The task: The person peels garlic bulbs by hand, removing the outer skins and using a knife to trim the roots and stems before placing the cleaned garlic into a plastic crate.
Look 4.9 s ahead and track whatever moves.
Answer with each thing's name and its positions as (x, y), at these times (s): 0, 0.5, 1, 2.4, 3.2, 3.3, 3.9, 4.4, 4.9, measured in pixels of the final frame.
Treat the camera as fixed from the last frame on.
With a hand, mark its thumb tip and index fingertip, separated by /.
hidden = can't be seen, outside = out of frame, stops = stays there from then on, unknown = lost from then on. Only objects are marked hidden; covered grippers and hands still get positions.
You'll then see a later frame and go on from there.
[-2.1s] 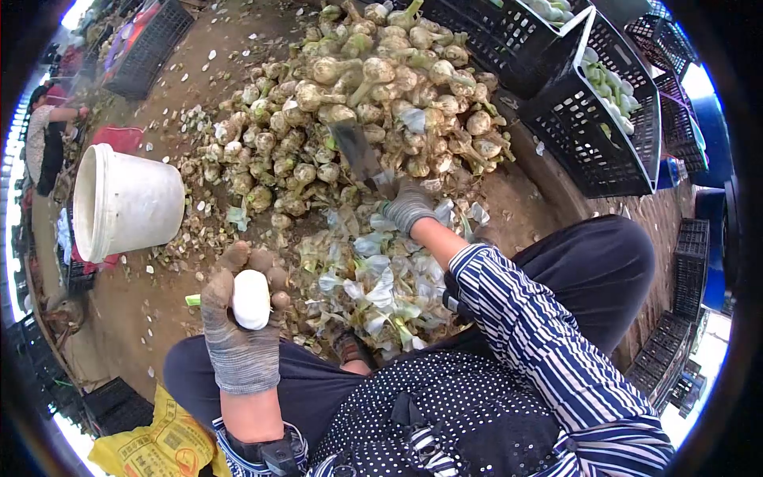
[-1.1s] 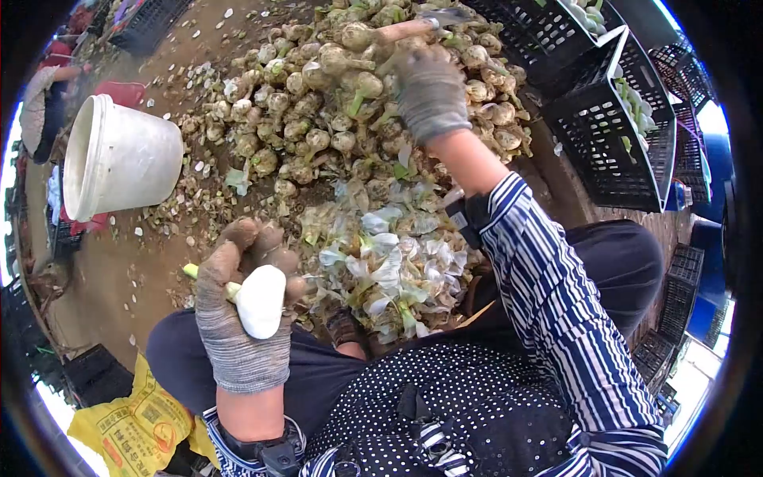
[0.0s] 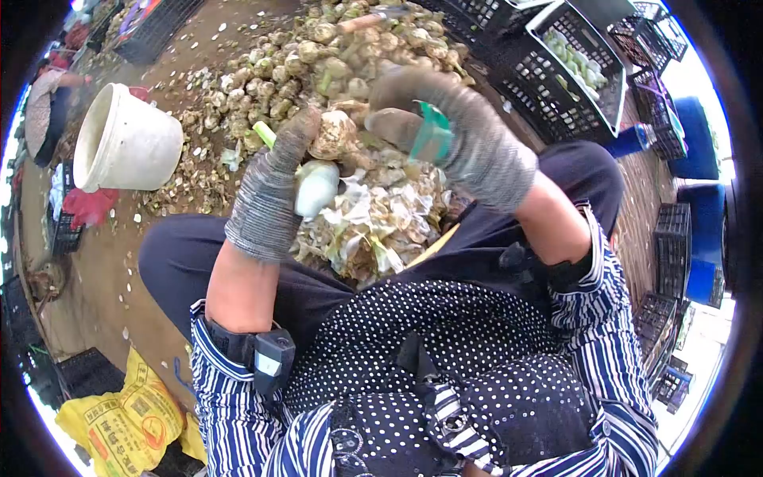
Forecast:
garlic bulb with stem: (315, 188) (337, 202) (335, 204) (342, 204) (356, 224) (360, 219) (324, 199) (341, 197) (338, 196)
garlic bulb with stem: (333, 134) (357, 154) (363, 152) (377, 172) (385, 168) (384, 159) (346, 137) (364, 147) (361, 141)
left hand: (306, 117)/(332, 119) (345, 136)/(356, 141) (367, 164)/(354, 122) (389, 194)/(367, 149) (388, 194)/(378, 147) (392, 186)/(379, 142) (321, 127)/(345, 108) (342, 134)/(360, 124) (335, 125)/(356, 124)
right hand: (384, 144)/(367, 98) (393, 118)/(376, 129) (385, 161)/(374, 163) (404, 182)/(398, 175) (408, 174)/(405, 146) (411, 173)/(407, 147) (424, 166)/(406, 153) (401, 163)/(385, 132) (396, 167)/(385, 142)

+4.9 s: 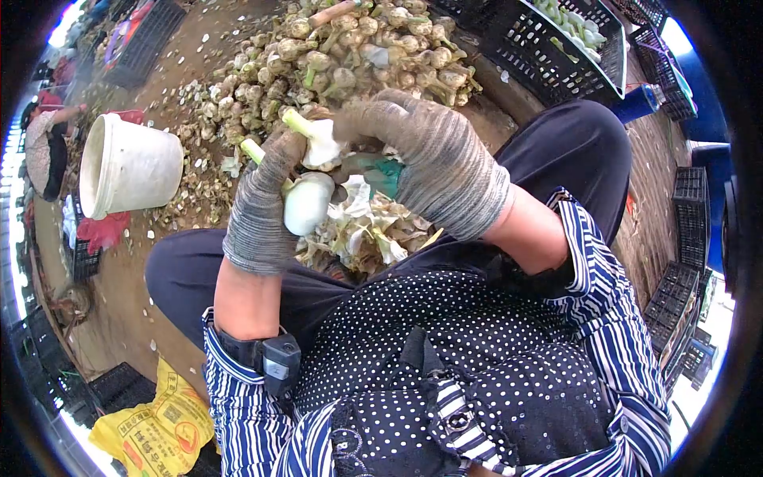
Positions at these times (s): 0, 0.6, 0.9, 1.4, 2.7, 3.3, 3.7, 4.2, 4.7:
garlic bulb with stem: (308, 203) (304, 199) (306, 222) (292, 218) (336, 158) (398, 108) (608, 4) hidden hidden
garlic bulb with stem: (321, 143) (316, 138) (321, 159) (304, 145) (329, 104) (395, 70) outside hidden hidden
left hand: (288, 133)/(320, 123) (267, 130)/(315, 123) (258, 146)/(329, 129) (257, 160)/(317, 124) (321, 121)/(305, 94) (280, 120)/(299, 120) (329, 179)/(329, 167) (330, 206)/(329, 198) (310, 198)/(305, 178)
right hand: (361, 165)/(345, 141) (357, 137)/(357, 121) (354, 139)/(349, 113) (343, 99)/(339, 103) (335, 102)/(306, 126) (422, 50)/(384, 68) outside (359, 80)/(357, 57) (342, 90)/(332, 65)

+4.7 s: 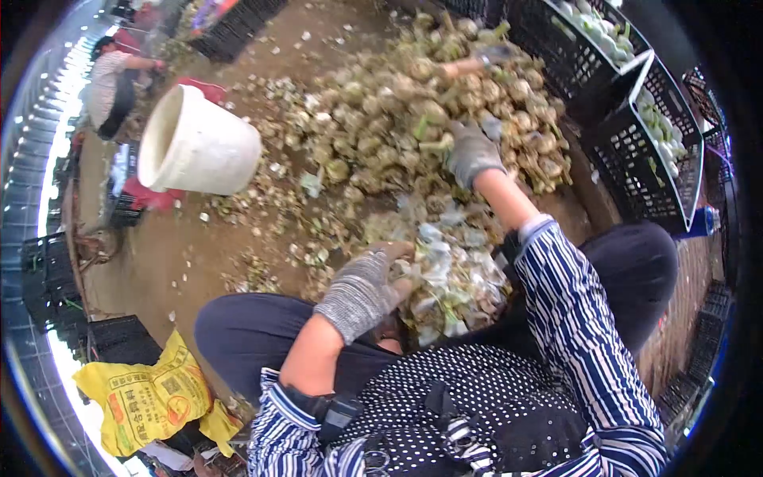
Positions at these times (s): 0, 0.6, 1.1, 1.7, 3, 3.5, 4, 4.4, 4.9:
garlic bulb with stem: (453, 141) (381, 316) (414, 257) (415, 287) (416, 298) (383, 273) (417, 280) (406, 264) (391, 244)
left hand: (407, 276)/(404, 251) (331, 303)/(395, 283) (403, 275)/(415, 246) (401, 303)/(423, 275) (426, 354)/(427, 254) (353, 276)/(395, 237) (400, 267)/(420, 228) (368, 254)/(412, 227) (362, 250)/(396, 221)
right hand: (449, 156)/(445, 126) (404, 335)/(368, 292) (444, 280)/(445, 254) (445, 305)/(443, 281) (458, 290)/(446, 279) (465, 274)/(452, 250) (448, 299)/(437, 281) (453, 306)/(451, 289) (419, 342)/(415, 335)

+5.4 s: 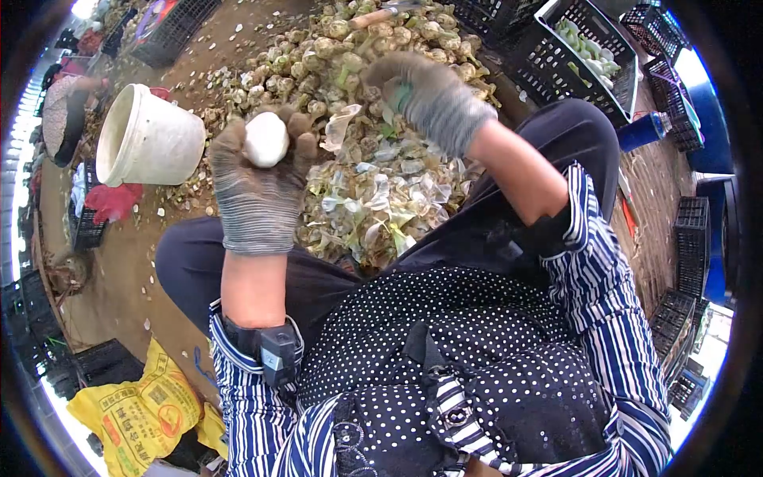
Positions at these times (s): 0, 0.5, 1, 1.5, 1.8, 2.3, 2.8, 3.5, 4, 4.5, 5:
garlic bulb with stem: (265, 140) (263, 175) (293, 180) (261, 231) (275, 233) (298, 236) (302, 224) (302, 223) (299, 221) (328, 227) (314, 234)
garlic bulb with stem: hidden hidden hidden (240, 187) (270, 172) (307, 187) (303, 170) (303, 154) (322, 182) (340, 170) (325, 181)
left hand: (233, 127)/(267, 113) (235, 142)/(262, 130) (283, 147)/(291, 135) (224, 183)/(247, 173) (243, 190)/(266, 165) (295, 188)/(308, 180) (263, 172)/(304, 167) (304, 175)/(295, 150) (321, 211)/(315, 157) (320, 192)/(346, 143) (303, 197)/(325, 149)
right hand: (386, 89)/(367, 84) (372, 116)/(351, 100) (367, 118)/(355, 109) (242, 196)/(198, 190) (307, 178)/(286, 154) (333, 204)/(331, 185) (331, 186)/(321, 157) (332, 168)/(325, 144) (342, 161)/(344, 169) (379, 147)/(363, 149) (390, 144)/(383, 129)

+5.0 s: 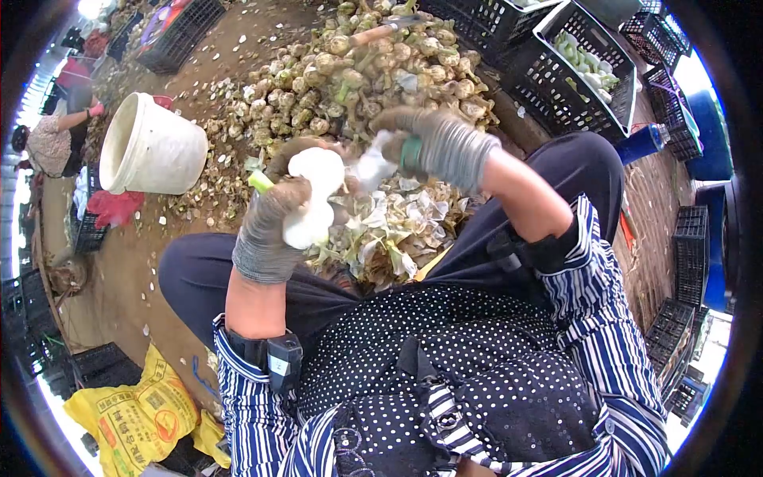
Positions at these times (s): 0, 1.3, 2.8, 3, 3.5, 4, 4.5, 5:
garlic bulb with stem: (306, 223) (323, 216) (369, 161) (400, 155) (548, 32) hidden hidden hidden
garlic bulb with stem: (317, 171) (344, 169) (375, 117) (405, 115) (570, 24) hidden hidden hidden
left hand: (296, 184)/(319, 142) (295, 145)/(344, 141) (277, 124)/(297, 104) (246, 132)/(284, 112) (287, 130)/(304, 110) (234, 140)/(258, 122) (237, 164)/(257, 152) (258, 149)/(288, 151)
right hand: (382, 141)/(376, 128) (387, 164)/(369, 148) (385, 103)/(354, 126) (410, 95)/(381, 119) (588, 19)/(554, 10) (388, 98)/(380, 88) (381, 170)/(369, 156) (282, 190)/(291, 147)

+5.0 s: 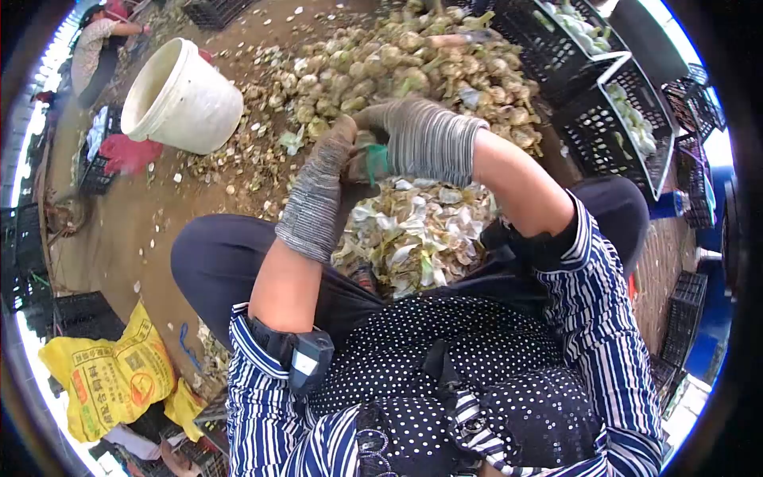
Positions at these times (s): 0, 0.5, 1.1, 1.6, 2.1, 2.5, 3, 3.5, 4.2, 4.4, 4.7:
garlic bulb with stem: (361, 143) (390, 162) (396, 167) (407, 182) (434, 172) (406, 162) (411, 149) (420, 149) stops
left hand: (349, 120)/(367, 132) (382, 124)/(390, 172) (389, 135)/(404, 163) (421, 190)/(422, 160) (426, 174)/(422, 156) (384, 154)/(403, 119) (394, 134)/(404, 127) (403, 132)/(418, 128) (400, 125)/(417, 123) (395, 127)/(409, 123) (410, 134)/(409, 127)
right hand: (357, 170)/(367, 128) (410, 182)/(410, 161) (419, 181)/(412, 169) (431, 192)/(421, 190) (458, 168)/(441, 174) (455, 155)/(451, 164) (447, 181)/(441, 149) (450, 176)/(444, 157) (438, 184)/(441, 164) (446, 170)/(444, 143) (446, 176)/(440, 151)

